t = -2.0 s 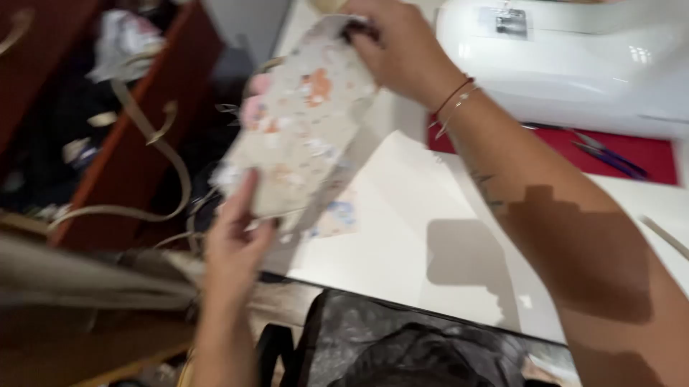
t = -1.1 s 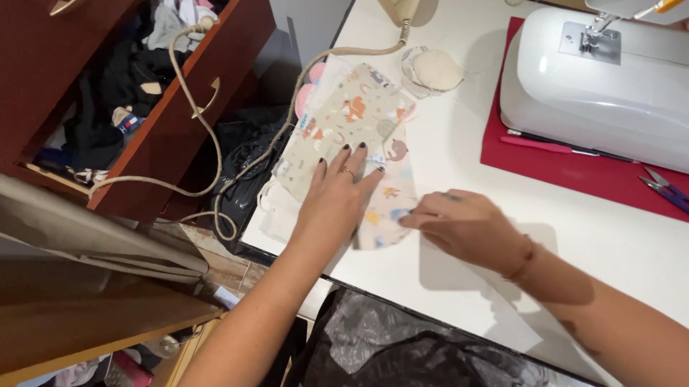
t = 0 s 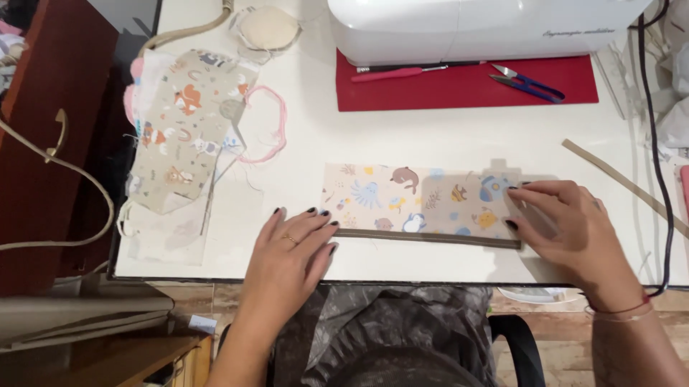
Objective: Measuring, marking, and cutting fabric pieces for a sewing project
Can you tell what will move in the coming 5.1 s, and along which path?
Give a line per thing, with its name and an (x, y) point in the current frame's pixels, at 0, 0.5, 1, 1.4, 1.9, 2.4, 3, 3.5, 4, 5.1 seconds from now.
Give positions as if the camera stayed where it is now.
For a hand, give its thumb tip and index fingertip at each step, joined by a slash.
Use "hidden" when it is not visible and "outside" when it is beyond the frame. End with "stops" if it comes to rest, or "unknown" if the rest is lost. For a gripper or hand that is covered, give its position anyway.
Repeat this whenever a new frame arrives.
sea-animal print fabric with dark trim: (422, 204) (422, 208) (442, 167) (414, 217) (419, 213) (417, 209) (419, 209) (422, 208) stops
left hand: (330, 247)/(336, 229) (348, 187)/(331, 162) (320, 181)/(333, 183) (319, 244)/(324, 239) (332, 223)/(329, 219) (328, 211)/(323, 220) (326, 208)/(321, 214) (326, 212)/(323, 216) (320, 213)/(319, 211) (324, 220)/(320, 222)
right hand: (516, 226)/(513, 193) (497, 197)/(508, 173) (555, 188)/(546, 176) (511, 251)/(508, 245) (516, 218)/(509, 219) (511, 215)/(513, 215) (511, 216)/(512, 213) (513, 216)/(515, 215) (530, 210)/(518, 215) (526, 215)/(531, 199)

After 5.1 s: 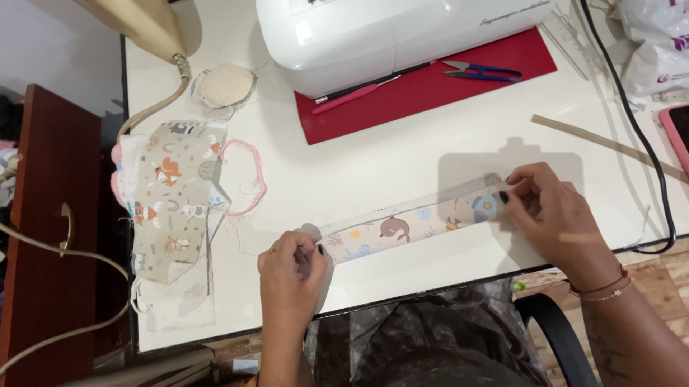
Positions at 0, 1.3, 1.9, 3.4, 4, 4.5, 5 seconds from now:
beige fox-print fabric piece: (175, 200) (175, 200) (175, 200) (65, 221) outside outside outside
sea-animal print fabric with dark trim: (409, 224) (414, 217) (418, 212) (145, 363) stops
cream bear-print fabric with tan trim: hidden hidden hidden (184, 278) (145, 206) (248, 216) (248, 249)
left hand: (317, 253)/(312, 257) (298, 241)/(288, 215) (310, 264)/(303, 240) (38, 230)/(28, 227) (63, 357)/(69, 343) outside outside
right hand: (512, 200)/(513, 183) (504, 181)/(510, 148) (500, 184)/(499, 146) (211, 298)/(182, 275) (176, 169)/(157, 156) (209, 121)/(206, 105) (193, 230)/(173, 250)

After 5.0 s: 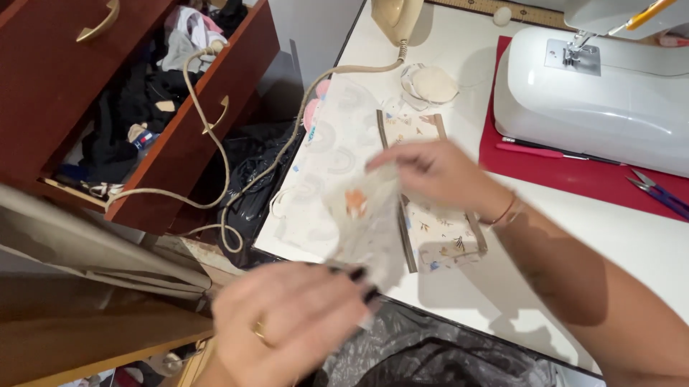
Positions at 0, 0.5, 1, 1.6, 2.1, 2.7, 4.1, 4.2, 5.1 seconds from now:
beige fox-print fabric piece: (366, 220) (419, 183) (423, 183) (423, 183) (423, 183) (423, 183) (545, 206) (558, 213) (628, 278)
white rainbow-print fabric piece: (328, 167) (328, 167) (328, 167) (328, 167) (344, 168) (353, 172) (326, 171) stops
left hand: (358, 341)/(364, 299) (421, 263)/(431, 264) (435, 288)/(433, 274) (320, 247)/(320, 229) (328, 246)/(326, 235) (315, 267)/(324, 261) (439, 195)/(436, 183) (451, 190)/(455, 139) (515, 246)/(514, 187)
right hand: (399, 167)/(370, 173) (432, 129)/(418, 121) (445, 132)/(424, 114) (458, 123)/(436, 108) (383, 161)/(372, 128) (401, 102)/(390, 87) (583, 180)/(573, 184) (614, 196)/(598, 204) (684, 276)/(664, 282)

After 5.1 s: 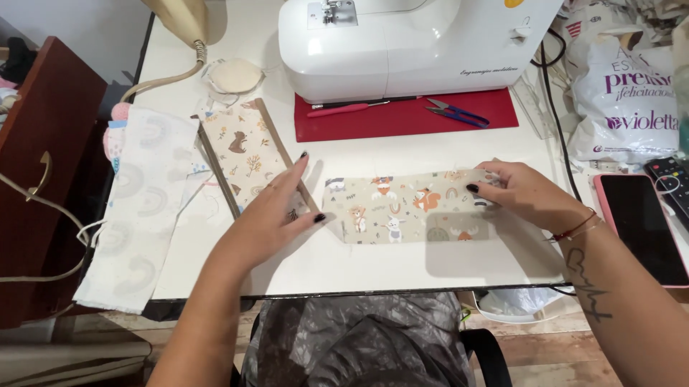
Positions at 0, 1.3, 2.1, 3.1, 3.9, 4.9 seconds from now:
beige fox-print fabric piece: (411, 206) (386, 229) (388, 233) (404, 218) stops
left hand: (317, 214)/(305, 159) (304, 211)/(313, 185) (290, 218)/(307, 208) (305, 234)/(318, 221) (312, 211)/(312, 193) unknown
right hand: (472, 185)/(466, 195) (467, 229)/(495, 248) (469, 235)/(481, 226) (474, 247)/(465, 228) (460, 212)/(464, 184) outside

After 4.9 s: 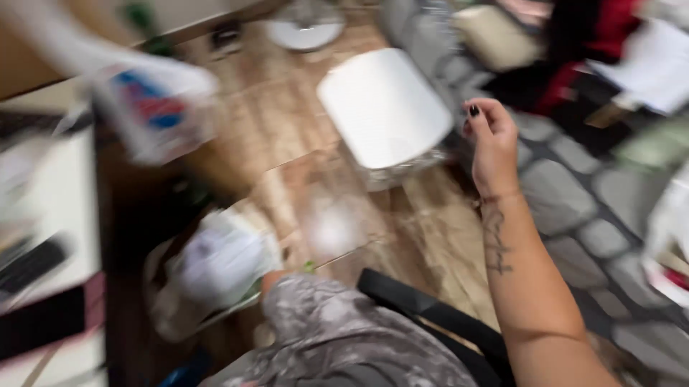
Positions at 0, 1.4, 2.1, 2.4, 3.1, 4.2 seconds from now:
printed fabric strap with clip and cord loop: hidden (405, 91) outside outside outside outside
right hand: (474, 109)/(467, 106) (404, 109)/(408, 103) outside outside outside outside

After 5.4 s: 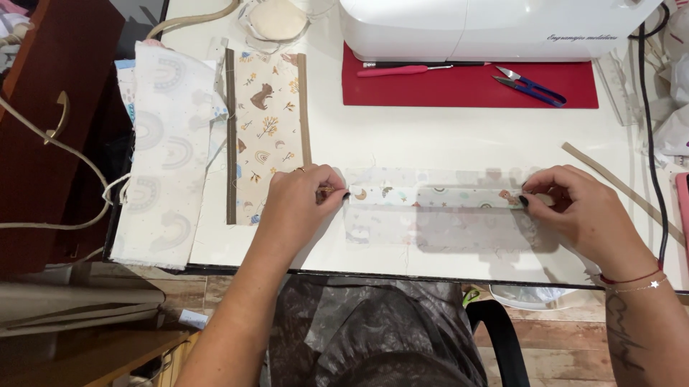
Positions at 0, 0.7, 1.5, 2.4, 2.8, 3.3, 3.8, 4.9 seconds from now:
printed fabric strap with clip and cord loop: (436, 196) (435, 196) (445, 200) (467, 198) (479, 239) (441, 252) (442, 283) outside
left hand: (342, 193)/(338, 196) (311, 188)/(320, 179) (359, 213)/(362, 196) (448, 232)/(457, 180) (472, 251)/(470, 245) (428, 259)/(421, 261) (434, 294)/(429, 291) outside
right hand: (527, 202)/(526, 195) (527, 202)/(526, 196) (528, 204)/(526, 198) (530, 220)/(540, 199) (513, 219)/(527, 173) (462, 218)/(472, 168) (473, 248)/(484, 201) outside

